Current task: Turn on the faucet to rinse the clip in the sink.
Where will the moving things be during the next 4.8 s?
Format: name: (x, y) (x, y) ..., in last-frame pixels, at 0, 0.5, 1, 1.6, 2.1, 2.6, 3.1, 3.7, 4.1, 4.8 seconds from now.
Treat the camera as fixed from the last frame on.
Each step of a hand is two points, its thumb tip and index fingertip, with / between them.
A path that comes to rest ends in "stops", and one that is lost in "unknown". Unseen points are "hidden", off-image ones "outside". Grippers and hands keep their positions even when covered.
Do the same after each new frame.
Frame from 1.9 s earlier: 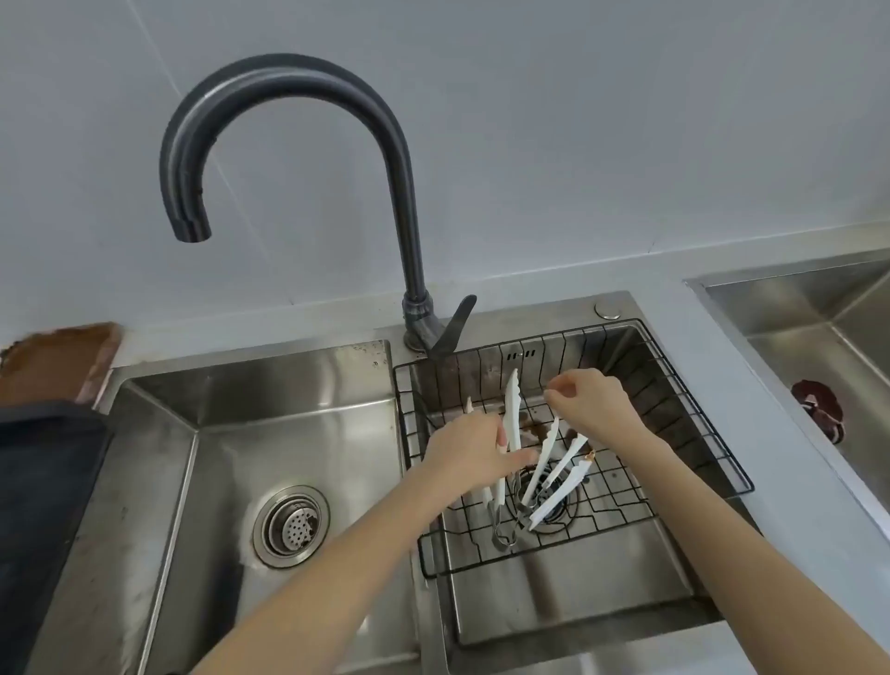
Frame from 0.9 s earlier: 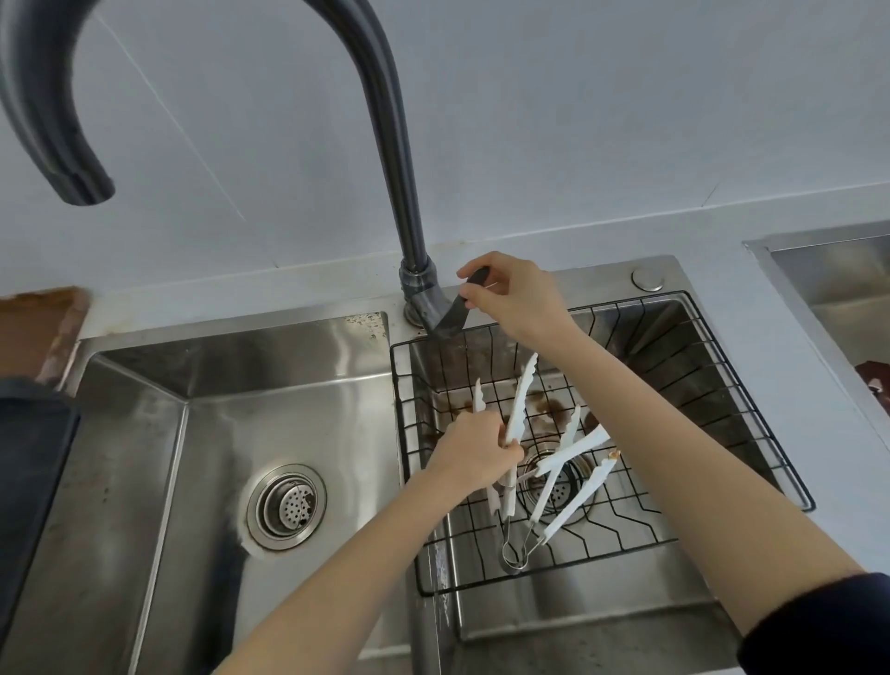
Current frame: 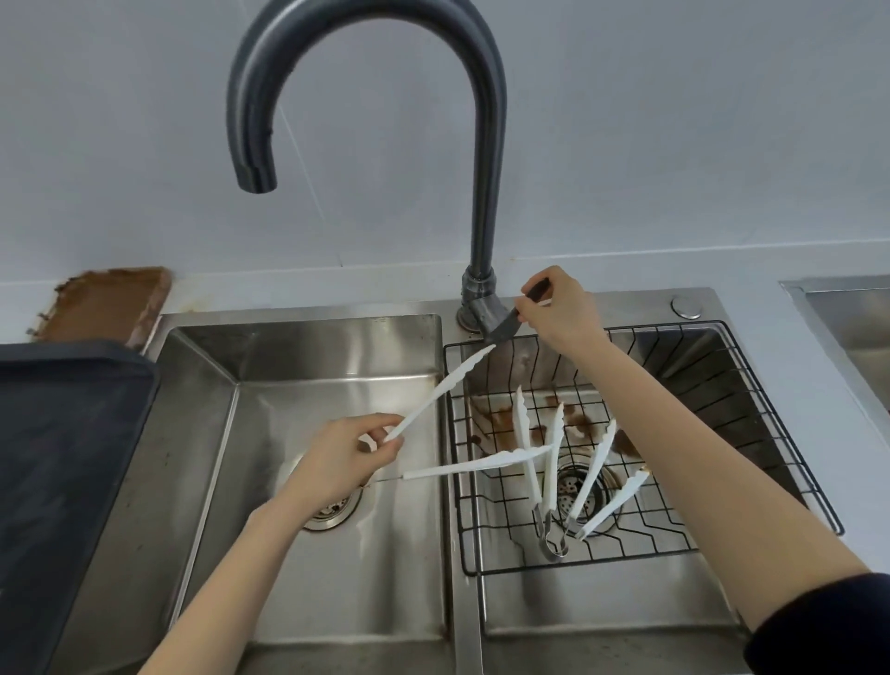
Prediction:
white tongs with metal hinge: (434, 431) (344, 413) (328, 420) (324, 421) (322, 426) (319, 422) (309, 413) (295, 431) (294, 407) (294, 419)
left hand: (397, 436)/(411, 428) (295, 435)/(302, 470) (287, 451)/(290, 487) (282, 448)/(294, 484) (281, 455)/(290, 493) (286, 454)/(281, 494) (296, 462)/(310, 473) (271, 423)/(277, 444) (275, 374)/(287, 386) (265, 382)/(268, 419)
right hand: (518, 295)/(522, 287) (517, 286)/(528, 285) (524, 292)/(532, 290) (526, 300)/(533, 298) (525, 303)/(533, 300) (377, 328)/(398, 308) (321, 348)/(327, 341) (339, 336)/(330, 346) (334, 332)/(308, 346) (349, 315)/(328, 338)

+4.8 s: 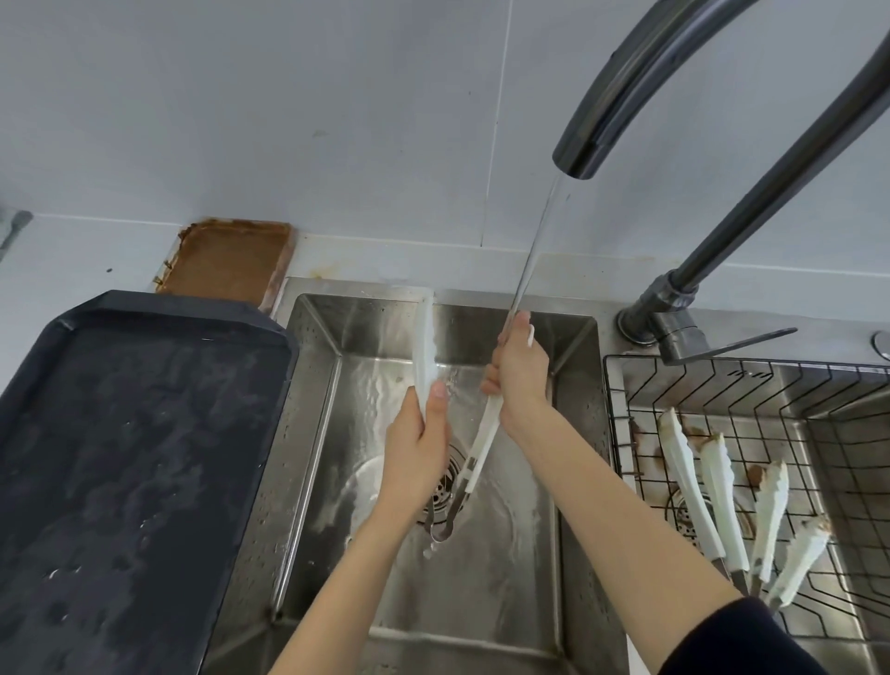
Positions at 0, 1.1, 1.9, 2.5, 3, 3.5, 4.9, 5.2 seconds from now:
white tongs with metal hinge: (459, 425) (554, 423) (548, 428) (517, 426) (517, 370) (463, 333) (481, 461) (481, 460)
left hand: (435, 381)/(438, 424) (526, 313)/(538, 317) (492, 294)/(516, 336) (504, 313)/(533, 338) (446, 263)/(472, 283) (436, 330)/(448, 325) (455, 485)/(472, 471) (453, 462)/(466, 469)
right hand: (518, 312)/(493, 335) (592, 323)/(599, 298) (609, 310)/(590, 295) (552, 362)/(530, 361) (529, 337)/(521, 328) (480, 299)/(481, 291) (501, 478)/(484, 470) (506, 458)/(511, 447)

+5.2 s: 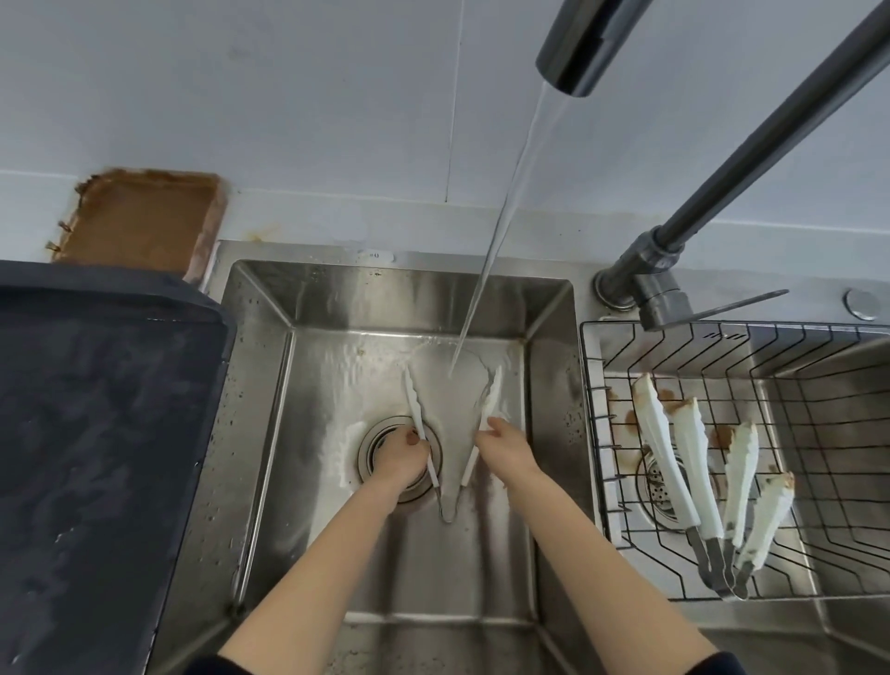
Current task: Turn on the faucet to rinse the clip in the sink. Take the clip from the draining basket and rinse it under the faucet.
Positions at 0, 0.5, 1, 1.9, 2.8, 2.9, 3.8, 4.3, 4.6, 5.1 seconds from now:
white tongs with metal hinge: (731, 504) (731, 504) (731, 504) (725, 513) (610, 470) (575, 464) (501, 424) (500, 431) (495, 429) (456, 416)
left hand: (422, 440)/(437, 447) (470, 391)/(475, 375) (676, 432)/(669, 408) (738, 515)/(707, 494) (572, 453)/(554, 403) (536, 447)/(531, 409) (500, 300)/(512, 283) (495, 269)/(502, 307) (449, 277)/(467, 308) (381, 304)/(372, 327)
right hand: (478, 434)/(483, 421) (531, 384)/(537, 334) (753, 450)/(748, 406) (750, 503)/(782, 471) (660, 446)/(720, 358) (624, 437)/(672, 353) (532, 405)/(557, 344) (525, 390)/(529, 342) (510, 358)/(504, 336) (460, 269)/(454, 310)

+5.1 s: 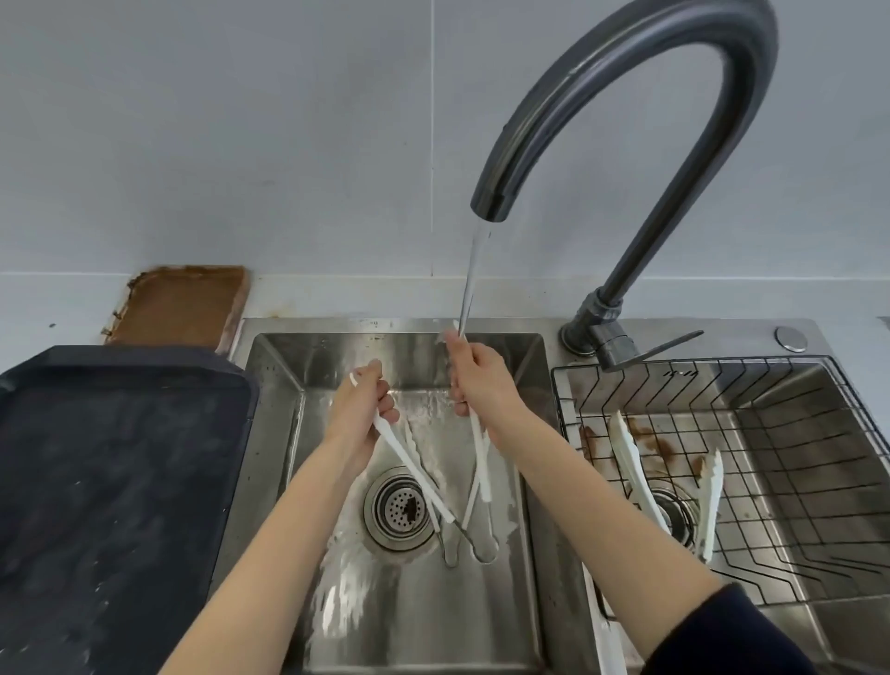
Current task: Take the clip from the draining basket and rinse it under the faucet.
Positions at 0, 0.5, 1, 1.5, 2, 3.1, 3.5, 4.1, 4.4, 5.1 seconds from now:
white tongs with metal hinge: (448, 452) (444, 446) (438, 443) (468, 424) (488, 415) (432, 409) (446, 461) (450, 543) (449, 537) (446, 511)
left hand: (380, 361)/(374, 380) (391, 357)/(387, 366) (372, 364)/(374, 375) (443, 346)/(457, 352) (466, 343)/(485, 332) (425, 406)/(426, 383) (429, 451)/(426, 430) (432, 529)/(434, 521) (434, 520)/(431, 520) (422, 508)/(434, 495)
right hand: (443, 329)/(441, 362) (443, 325)/(438, 337) (450, 324)/(440, 325) (502, 315)/(473, 305) (500, 343)/(505, 325) (466, 291)/(471, 285) (471, 440)/(481, 429) (476, 513)/(483, 521) (471, 513)/(479, 518) (490, 494)/(485, 484)

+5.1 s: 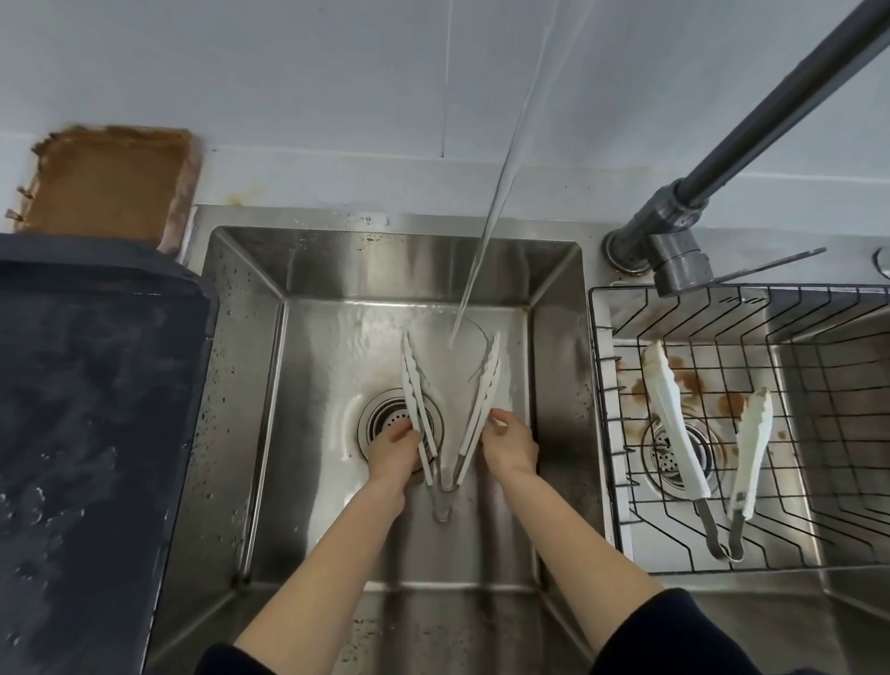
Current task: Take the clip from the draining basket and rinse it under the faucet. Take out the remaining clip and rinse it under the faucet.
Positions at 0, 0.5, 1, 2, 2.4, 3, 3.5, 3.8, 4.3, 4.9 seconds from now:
white tongs with metal hinge: (712, 447) (712, 447) (712, 447) (697, 448) (710, 434) (562, 378) (523, 368) (498, 385) (500, 392) (417, 382)
left hand: (421, 437)/(435, 424) (419, 388)/(417, 370) (553, 357)/(557, 329) (730, 472)/(693, 437) (730, 440)/(702, 424) (530, 363)/(524, 336) (510, 245)/(514, 257) (480, 199)/(498, 280) (463, 225)/(482, 248) (339, 249)/(338, 276)
right hand: (498, 425)/(491, 412) (494, 380)/(507, 353) (649, 357)/(653, 311) (741, 464)/(759, 475) (750, 449)/(756, 431) (621, 385)/(623, 361) (566, 366)/(571, 395) (528, 368)/(526, 408) (529, 386)/(534, 431) (473, 240)/(465, 219)

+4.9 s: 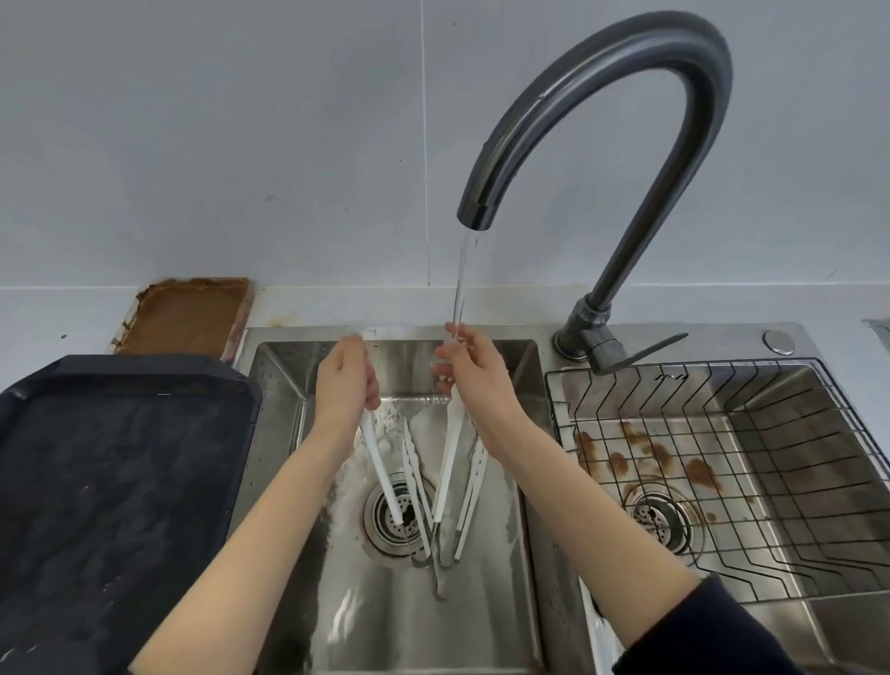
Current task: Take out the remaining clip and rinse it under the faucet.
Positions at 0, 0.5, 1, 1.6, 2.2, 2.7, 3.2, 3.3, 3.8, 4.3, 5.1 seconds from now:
white tongs with metal hinge: (413, 448) (412, 443) (411, 432) (434, 404) (490, 406) (502, 430) (509, 434) (504, 435) (437, 400) (435, 496) (433, 570)
left hand: (356, 350)/(356, 367) (344, 333)/(350, 362) (358, 298)/(361, 339) (402, 368)/(406, 348) (448, 372)/(446, 341) (459, 344)/(473, 361) (469, 371)/(479, 359) (462, 380)/(465, 357) (393, 361)/(380, 330) (381, 427)/(382, 422) (402, 502)/(389, 492)
right hand: (447, 339)/(441, 326) (436, 323)/(424, 324) (453, 321)/(428, 344) (435, 299)/(434, 301) (512, 314)/(486, 296) (528, 324)/(499, 305) (539, 317)/(520, 303) (522, 317)/(507, 302) (440, 296)/(448, 269) (462, 431)/(470, 405) (473, 522)/(477, 509)

